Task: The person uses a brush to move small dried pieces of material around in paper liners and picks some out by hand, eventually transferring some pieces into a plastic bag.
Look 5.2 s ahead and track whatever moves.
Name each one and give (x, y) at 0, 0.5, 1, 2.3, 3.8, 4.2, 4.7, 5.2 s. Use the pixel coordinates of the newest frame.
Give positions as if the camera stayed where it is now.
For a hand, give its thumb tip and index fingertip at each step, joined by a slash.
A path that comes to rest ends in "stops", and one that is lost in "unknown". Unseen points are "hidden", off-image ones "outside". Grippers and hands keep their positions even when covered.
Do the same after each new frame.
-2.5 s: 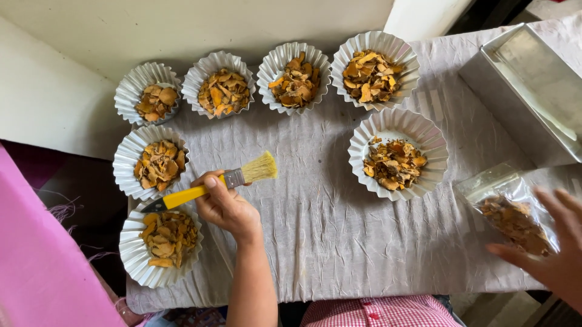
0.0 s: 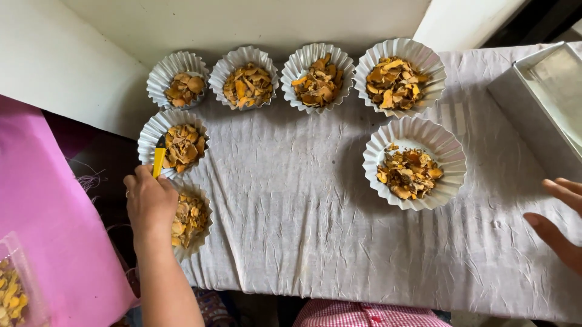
yellow-handled brush: (157, 171) (122, 224) (187, 245) (234, 133) stops
fluted metal cup of dried pieces: (185, 221) (174, 219) (231, 217) (249, 148) stops
rectangular metal loaf tin: (546, 107) (546, 107) (546, 107) (562, 112) (533, 146) stops
empty clear zip bag: hidden hidden hidden hidden (482, 194) (482, 268) (460, 241) (457, 224)
left hand: (159, 176)/(150, 169) (145, 219)/(124, 232) (200, 240)/(201, 235) (324, 180)/(320, 156) (418, 246)/(421, 216) (433, 227)/(444, 200) (421, 211)/(428, 217) (439, 232)/(436, 206)
right hand: (528, 221)/(541, 181) (505, 218)/(515, 181) (454, 221)/(449, 185) (566, 173)/(572, 155) (529, 230)/(534, 230) (511, 222)/(477, 220) (532, 317)/(458, 168) (416, 289)/(491, 172)

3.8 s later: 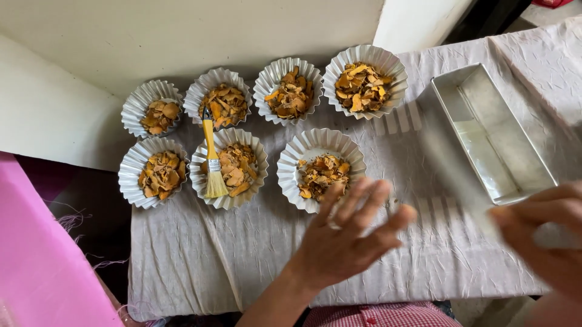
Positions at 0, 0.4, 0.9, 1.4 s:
empty clear zip bag: (459, 182) (463, 253) (441, 230) (436, 214)
left hand: (406, 240)/(401, 210) (415, 219)/(421, 192) (403, 206)/(411, 210) (417, 224)/(413, 199)
right hand: (506, 210)/(511, 209) (482, 205)/(452, 208) (507, 292)/(428, 161) (408, 283)/(456, 160)

